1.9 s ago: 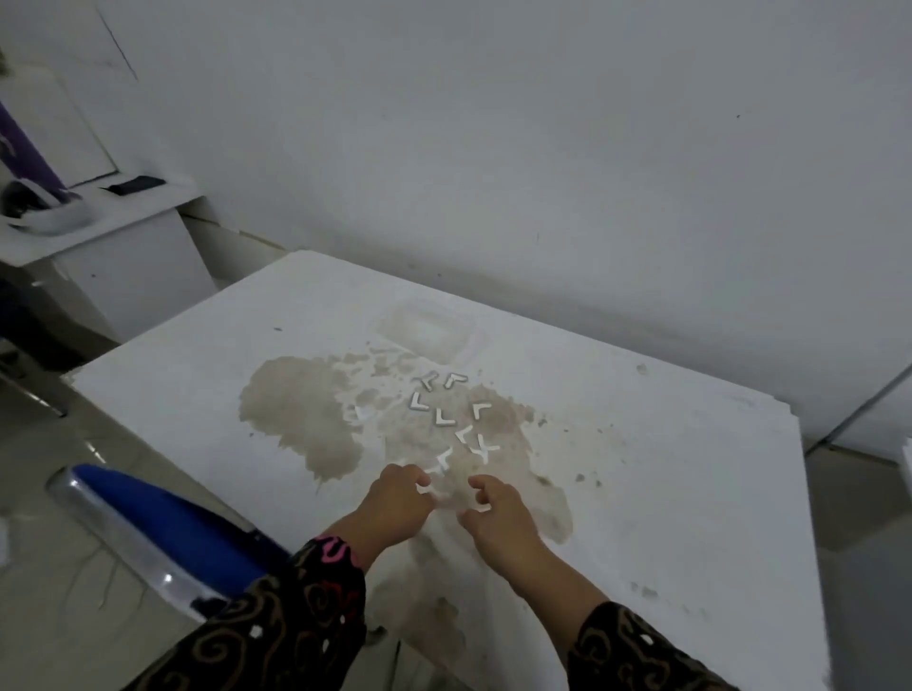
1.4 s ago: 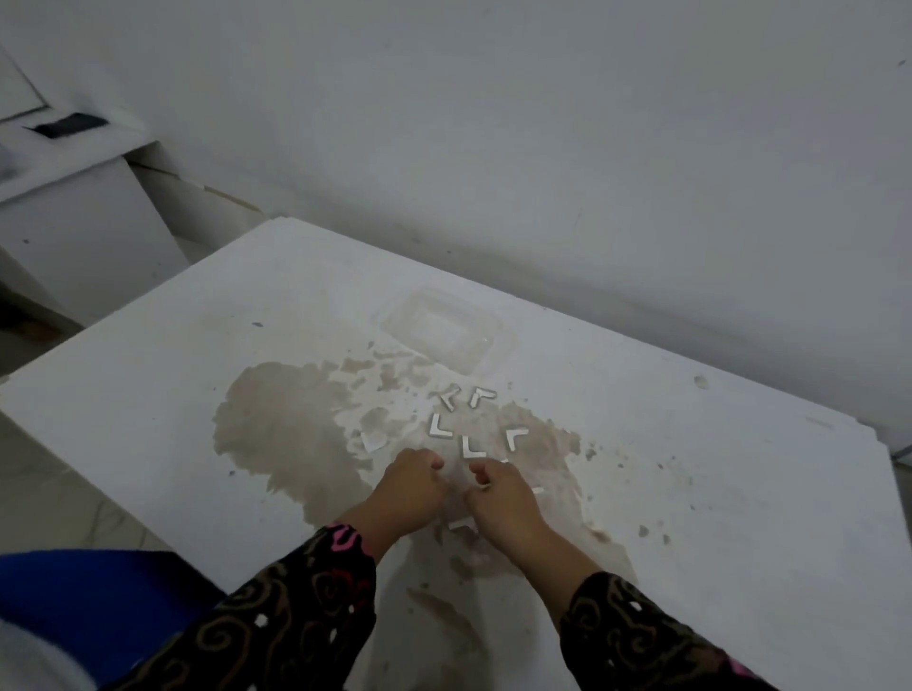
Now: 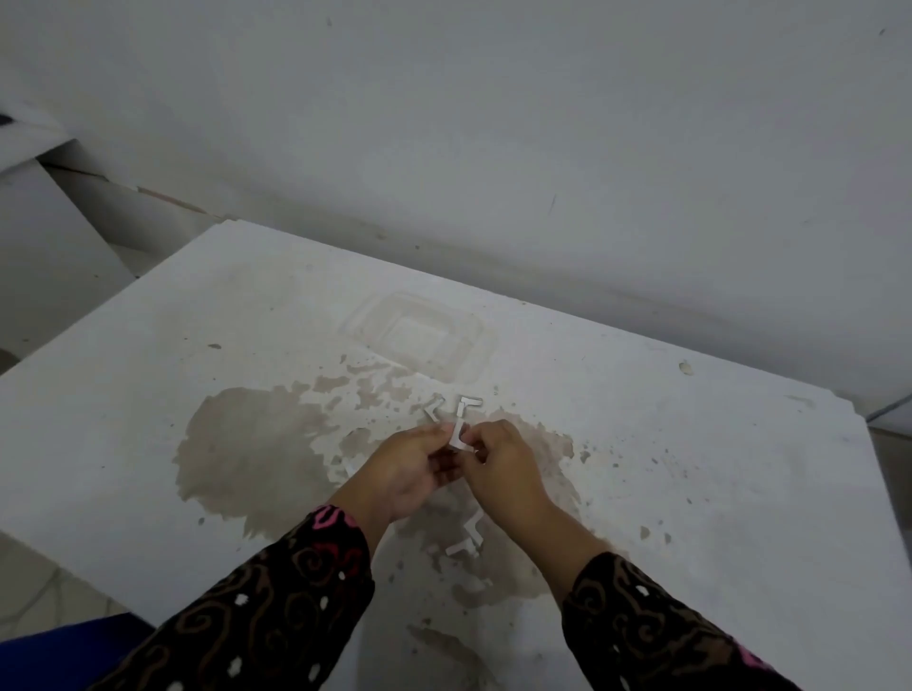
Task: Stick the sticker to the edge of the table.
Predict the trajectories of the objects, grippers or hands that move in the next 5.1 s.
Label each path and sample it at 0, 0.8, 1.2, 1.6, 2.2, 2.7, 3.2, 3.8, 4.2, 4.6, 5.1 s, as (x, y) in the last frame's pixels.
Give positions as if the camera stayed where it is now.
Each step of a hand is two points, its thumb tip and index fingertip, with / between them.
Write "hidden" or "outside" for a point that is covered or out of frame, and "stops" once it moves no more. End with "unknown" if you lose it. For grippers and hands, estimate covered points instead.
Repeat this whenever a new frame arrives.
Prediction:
clear L-shaped corner guard sticker: (457, 439) (476, 438) (468, 442) (441, 450) (497, 518) outside outside hidden hidden hidden hidden
left hand: (453, 426)/(472, 433) (475, 431)/(488, 437) (463, 431)/(481, 433) (433, 435)/(453, 438) (490, 508)/(506, 519) outside outside unknown
right hand: (466, 450)/(464, 439) (485, 421)/(482, 424) (491, 431)/(493, 447) (513, 450)/(517, 462) (535, 543)/(510, 493) outside outside unknown

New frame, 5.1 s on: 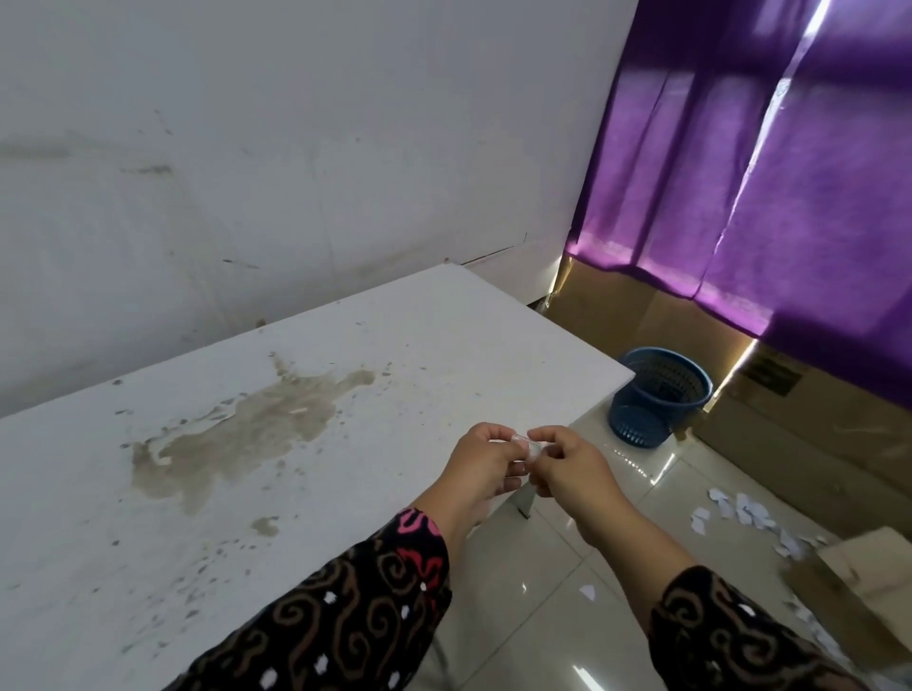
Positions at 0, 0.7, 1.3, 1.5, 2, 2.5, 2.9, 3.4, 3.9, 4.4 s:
clear L-shaped corner guard sticker: (527, 449) (606, 359) (630, 351) (633, 364) (629, 372) (627, 373) (626, 372) (627, 375) stops
left hand: (524, 448)/(518, 438) (602, 352)/(597, 346) (627, 352)/(626, 344) (636, 366)/(624, 354) (639, 375)/(621, 361) (630, 376)/(620, 364) (628, 375)/(623, 361) (627, 373)/(621, 362) (621, 366)/(611, 373) (620, 366)/(611, 378)
right hand: (529, 456)/(525, 437) (611, 358)/(608, 347) (634, 354)/(632, 354) (643, 369)/(639, 363) (640, 378)/(635, 368) (639, 378)/(633, 371) (639, 380)/(636, 372) (630, 375)/(630, 373) (625, 363)/(625, 375) (622, 379)/(625, 383)

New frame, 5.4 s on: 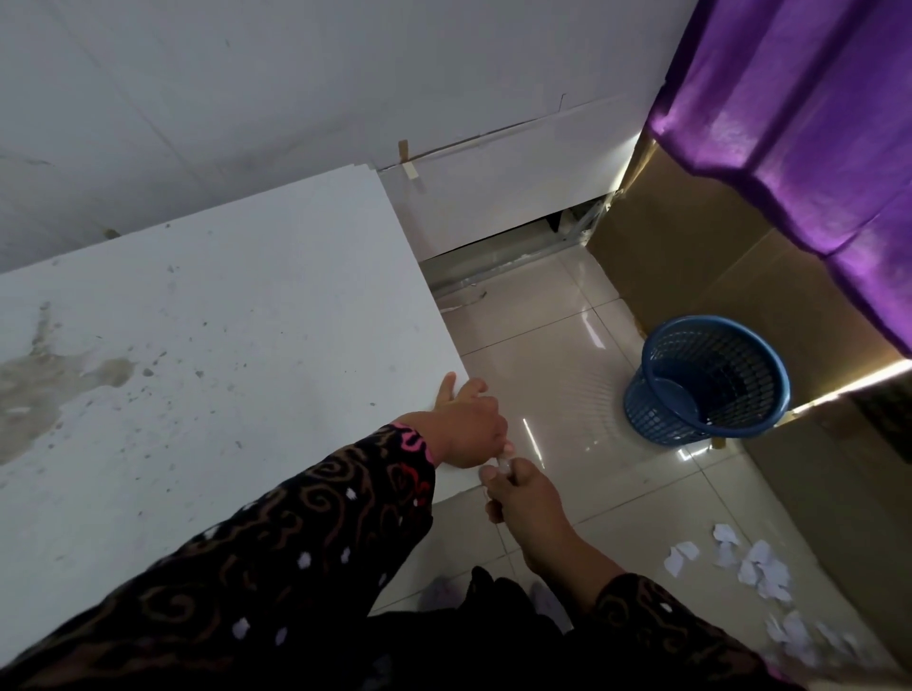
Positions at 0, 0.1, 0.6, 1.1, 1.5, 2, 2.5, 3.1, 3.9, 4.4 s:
left hand: (504, 439)/(493, 446) (505, 440)/(492, 445) (502, 439)/(492, 445) (503, 438)/(493, 443) (497, 436)/(499, 445) (508, 438)/(498, 449) (510, 436)/(494, 447) (504, 467)/(505, 439) (501, 477)/(461, 371) (503, 469)/(464, 371)
right hand: (484, 470)/(496, 486) (492, 461)/(488, 484) (501, 444)/(489, 474) (482, 463)/(492, 487) (498, 448)/(489, 477) (499, 450)/(488, 472) (479, 466)/(492, 477) (496, 441)/(486, 471) (502, 439)/(487, 468) (497, 443)/(487, 456)

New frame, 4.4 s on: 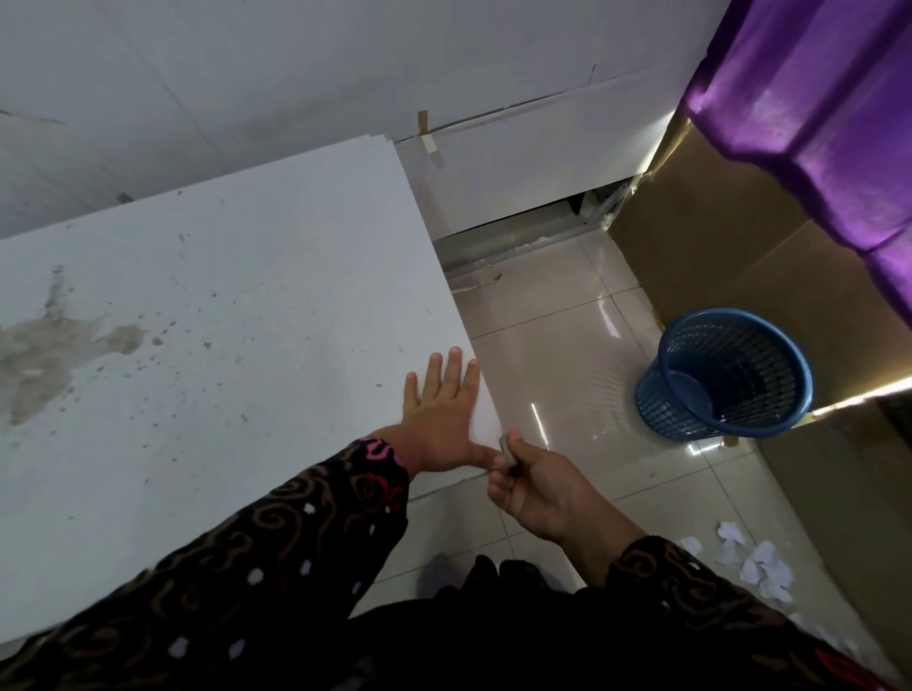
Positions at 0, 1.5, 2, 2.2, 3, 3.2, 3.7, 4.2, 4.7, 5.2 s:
clear L-shaped corner guard sticker: (506, 454) (500, 457) (501, 471) (498, 468) (417, 532) hidden hidden hidden hidden hidden
left hand: (508, 459)/(474, 356) (497, 458)/(470, 359) (488, 453)/(461, 385) (477, 449)/(456, 390) (63, 538)/(78, 500) outside outside outside outside outside
right hand: (503, 432)/(493, 445) (499, 445)/(492, 458) (499, 434)/(494, 460) (496, 431)/(504, 429) (52, 545)/(82, 520) outside outside outside outside outside

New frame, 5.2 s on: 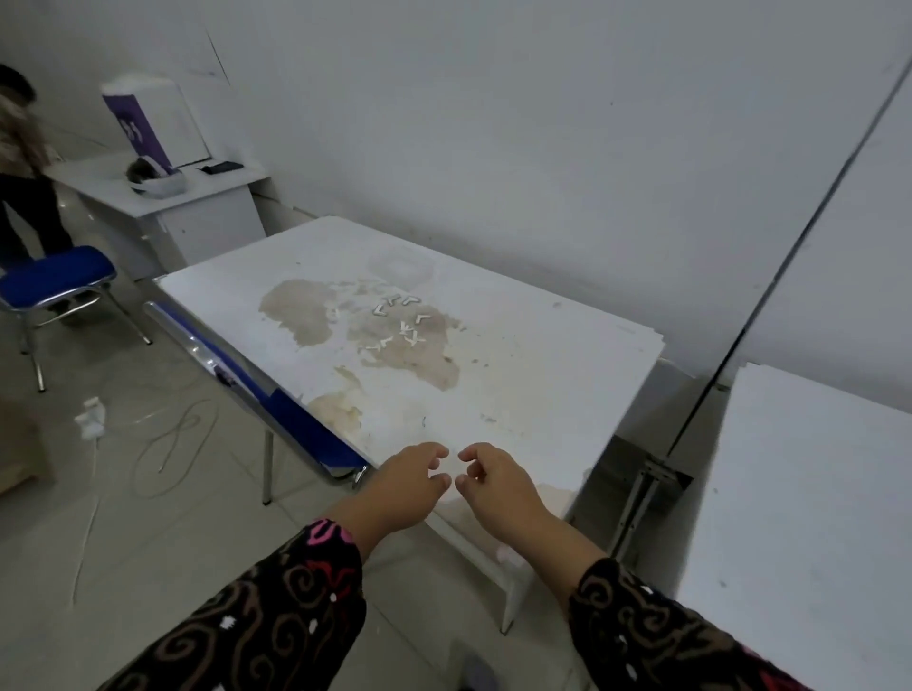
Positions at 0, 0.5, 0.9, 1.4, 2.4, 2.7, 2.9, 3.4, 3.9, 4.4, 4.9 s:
clear L-shaped corner guard sticker: hidden (378, 308) (378, 308) (382, 310) (404, 261) (406, 254) (406, 252) (396, 259) (401, 280) (444, 316) (536, 471)
left hand: (448, 469)/(446, 443) (405, 344)/(403, 339) (370, 308)/(370, 307) (381, 309)/(380, 307) (400, 256)/(411, 261) (401, 247)/(408, 257) (401, 246)/(408, 256) (393, 255)/(397, 256) (400, 275)/(404, 276) (441, 323)/(443, 321) (520, 469)/(537, 470)
right hand: (459, 471)/(457, 454) (416, 350)/(418, 343) (395, 328)/(398, 323) (392, 326)/(396, 324) (407, 260)/(405, 252) (404, 250)/(405, 241) (407, 254)/(406, 248) (422, 265)/(415, 267) (422, 291)/(421, 286) (436, 309)/(442, 305) (538, 476)/(536, 473)

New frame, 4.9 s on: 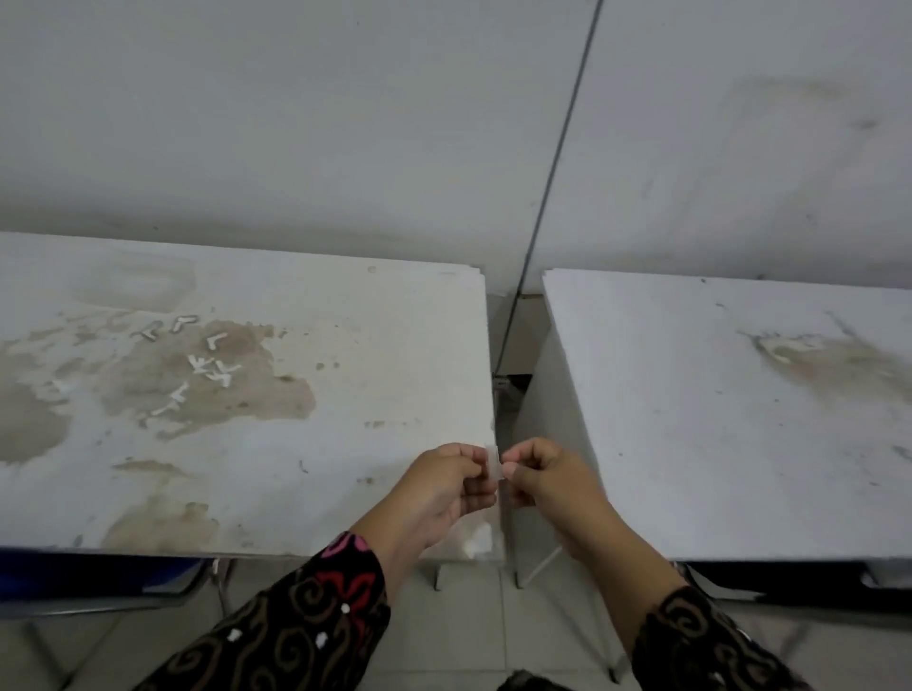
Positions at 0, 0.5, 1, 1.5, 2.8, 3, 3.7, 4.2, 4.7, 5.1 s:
clear L-shaped corner guard sticker: (494, 464) (607, 524) (637, 548) (644, 563) (648, 561) (643, 558) (640, 556) (643, 562) (643, 556) (641, 555)
left hand: (478, 472)/(494, 463) (601, 525)/(596, 513) (627, 555)/(624, 541) (629, 563)/(629, 555) (639, 540)/(640, 548) (641, 538)/(642, 550) (656, 548)/(645, 551) (625, 534)/(630, 552) (630, 535)/(634, 556) (648, 563)/(638, 553)
right hand: (504, 470)/(503, 469) (617, 539)/(615, 525) (646, 544)/(631, 534) (648, 554)/(638, 555) (645, 565)/(646, 520) (638, 572)/(644, 542) (655, 572)/(651, 546) (650, 567)/(644, 528) (639, 552)/(643, 524) (655, 557)/(644, 517)

